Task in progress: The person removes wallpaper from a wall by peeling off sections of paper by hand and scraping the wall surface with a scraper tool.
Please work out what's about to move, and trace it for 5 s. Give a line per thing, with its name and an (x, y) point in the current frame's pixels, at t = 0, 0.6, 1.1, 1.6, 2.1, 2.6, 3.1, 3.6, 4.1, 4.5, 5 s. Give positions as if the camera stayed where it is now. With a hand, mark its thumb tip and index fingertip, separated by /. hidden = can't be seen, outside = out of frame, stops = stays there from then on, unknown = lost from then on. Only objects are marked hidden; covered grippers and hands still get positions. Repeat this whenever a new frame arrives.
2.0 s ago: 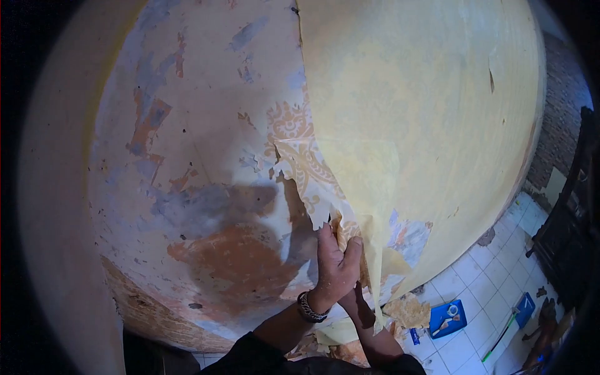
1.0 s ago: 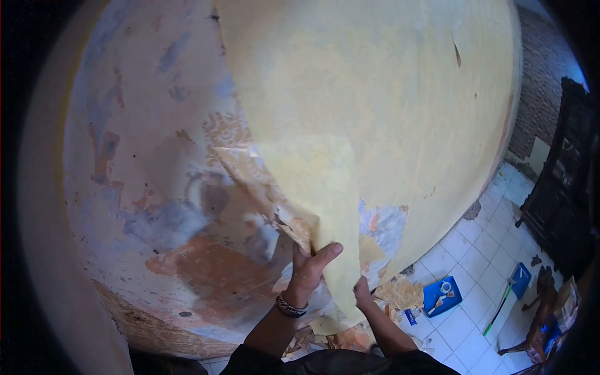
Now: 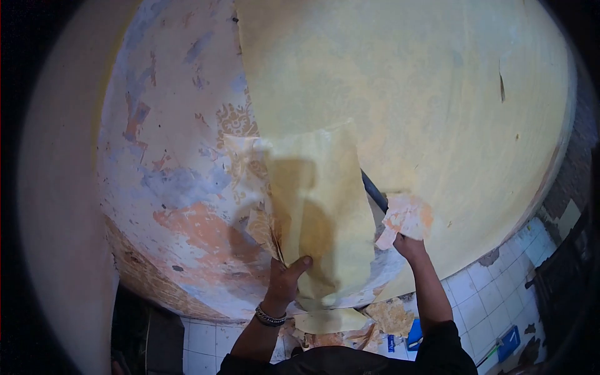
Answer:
long scraper with red, black and yellow handle: (372, 189) (393, 163) (390, 131) (399, 114) (373, 104) (366, 103) (356, 244) (330, 242) (326, 213) (310, 194) (310, 193)
large yellow wallpaper sheet: (311, 216) (312, 206) (306, 197) (301, 190) (288, 194) (276, 195) (320, 184) (274, 190) (239, 168) stops
left hand: (309, 261)/(305, 240) (300, 261)/(298, 242) (296, 256)/(294, 237) (291, 253)/(290, 237) (280, 253)/(280, 237) (268, 249)/(270, 236) (360, 211)/(296, 165) (312, 192)/(281, 134) (220, 147)/(221, 124) (222, 138)/(220, 121) (212, 141)/(212, 131)
right hand: (391, 229)/(394, 215) (421, 200)/(423, 186) (434, 167)/(438, 152) (454, 142)/(455, 128) (441, 127)/(443, 113) (431, 124)/(439, 115) (365, 268)/(368, 247) (364, 294)/(364, 279) (359, 277)/(360, 262) (342, 260)/(342, 239) (342, 257)/(342, 236)

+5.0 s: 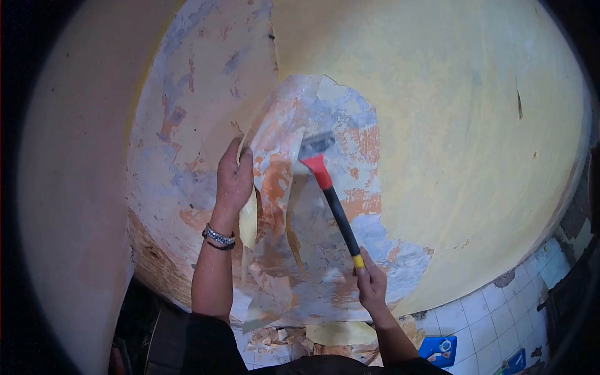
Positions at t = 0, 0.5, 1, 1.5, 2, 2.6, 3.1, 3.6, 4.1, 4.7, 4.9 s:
long scraper with red, black and yellow handle: (335, 203) (321, 176) (315, 144) (319, 234) (289, 214) (287, 202) (282, 200) (294, 242) (347, 241) (333, 158) (333, 199)
large yellow wallpaper sheet: (269, 178) (267, 186) (234, 249) hidden hidden hidden hidden hidden hidden hidden hidden
left hand: (247, 148)/(247, 139) (239, 167)/(242, 159) (206, 260)/(201, 250) (294, 318)/(290, 305) (294, 256)/(308, 251) (286, 242)/(299, 246) (284, 238)/(296, 243) (299, 274)/(305, 272) (280, 206)/(255, 185) (268, 203)/(239, 180) (271, 218)/(248, 198)
right hand: (361, 266)/(362, 246) (345, 249)/(348, 227) (338, 225)/(342, 202) (340, 286)/(343, 267) (310, 286)/(312, 262) (303, 278)/(310, 253) (298, 275)/(306, 248) (314, 295)/(320, 274) (346, 295)/(355, 277) (338, 243)/(351, 217) (340, 271)/(349, 246)

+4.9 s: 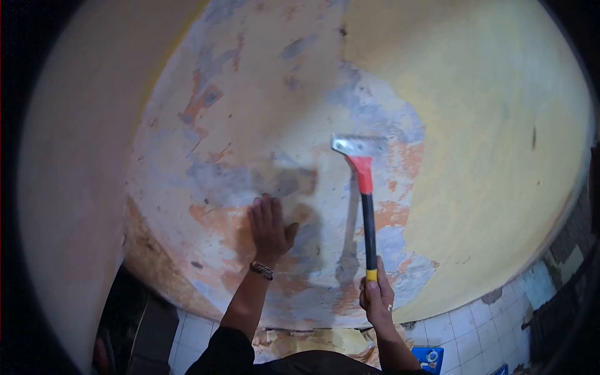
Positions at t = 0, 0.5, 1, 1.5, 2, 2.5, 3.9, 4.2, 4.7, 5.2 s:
long scraper with red, black and yellow handle: (367, 209) (354, 283) (348, 282) (335, 294) (307, 297) (312, 284) (324, 283) (331, 282) (339, 276) (369, 279)
left hand: (297, 223)/(273, 199) (300, 281)/(285, 265) (287, 247)/(276, 220) (286, 240)/(273, 213) (279, 240)/(270, 213) (278, 241)/(269, 214) (254, 240)/(251, 218) stops
right hand: (371, 282)/(378, 257) (364, 319)/(361, 311) (363, 311)/(362, 307) (340, 328)/(335, 327) (301, 326)/(296, 328) (304, 315)/(299, 320) (309, 316)/(322, 306) (318, 313)/(328, 304) (327, 308)/(339, 297) (375, 306)/(381, 294)

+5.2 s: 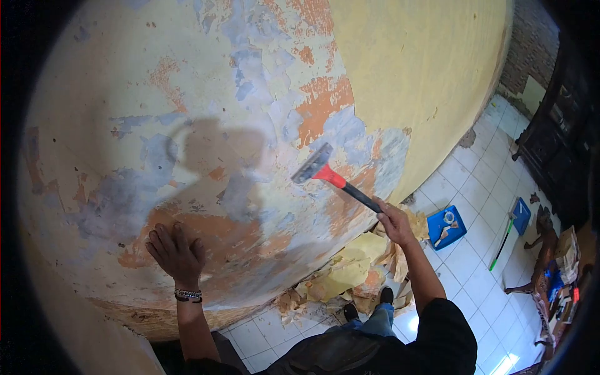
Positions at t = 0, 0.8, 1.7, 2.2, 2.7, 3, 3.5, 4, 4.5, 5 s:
long scraper with red, black and yellow handle: (348, 187) (348, 183) (340, 171) (333, 178) (322, 204) (312, 171) (311, 155) (307, 146) (324, 130) (336, 147)
right hand: (375, 213)/(372, 196) (383, 207)/(380, 189) (371, 205)/(369, 186) (362, 213)/(363, 192) (332, 248)/(337, 218) (323, 226)/(334, 195) (326, 220)/(336, 184) (327, 209)/(336, 167) (334, 196)/(345, 162) (343, 206)/(354, 175)

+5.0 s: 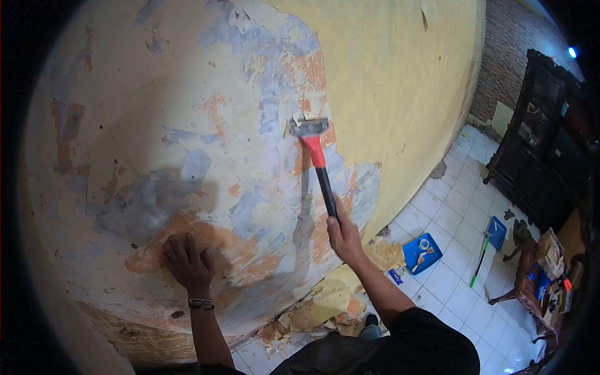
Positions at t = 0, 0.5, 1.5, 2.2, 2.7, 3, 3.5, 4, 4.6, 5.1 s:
long scraper with red, black and yellow handle: (322, 175) (323, 156) (341, 278) (333, 265) (282, 279) (262, 286) (266, 278) (286, 267) (274, 282) (275, 279)
left hand: (204, 249)/(185, 232) (205, 249)/(184, 232) (297, 208)/(293, 184) (277, 275)/(263, 255) (270, 318)/(256, 296) (243, 328)/(242, 324) (244, 315)/(243, 312) (258, 302)/(257, 300) (257, 318)/(253, 315) (259, 317)/(255, 313)
right hand: (329, 221)/(336, 197) (334, 206)/(341, 179) (357, 297)/(357, 291) (346, 292)/(342, 289) (269, 304)/(269, 302) (269, 280)/(263, 281) (276, 265)/(269, 268) (294, 255)/(286, 260) (275, 279)/(272, 283) (279, 275)/(274, 277)

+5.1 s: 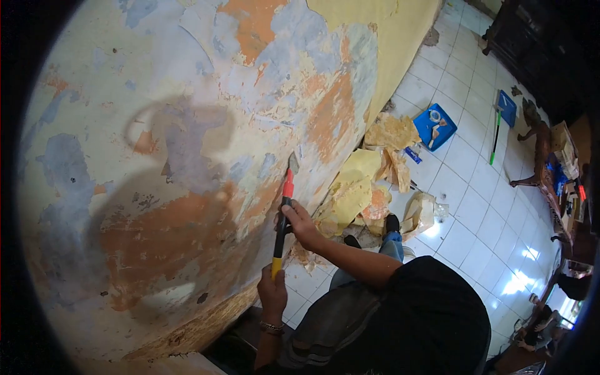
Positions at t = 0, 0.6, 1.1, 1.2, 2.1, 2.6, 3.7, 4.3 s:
long scraper with red, black and yellow handle: (284, 212) (282, 210) (286, 198) (280, 213) (295, 170) (299, 186) (294, 161) (300, 165)
left hand: (282, 269)/(276, 264) (296, 267)/(294, 265) (288, 258)/(287, 258) (291, 267)/(291, 267) (302, 238)/(301, 240) (316, 237)/(317, 241) (306, 223)/(307, 227) (315, 211)/(316, 202)
right hand: (287, 206)/(282, 210) (283, 211)/(277, 213) (283, 198)/(279, 204) (280, 208)/(277, 214) (293, 172)/(289, 180) (296, 180)/(290, 189) (291, 160)/(286, 170) (304, 187)/(299, 192)

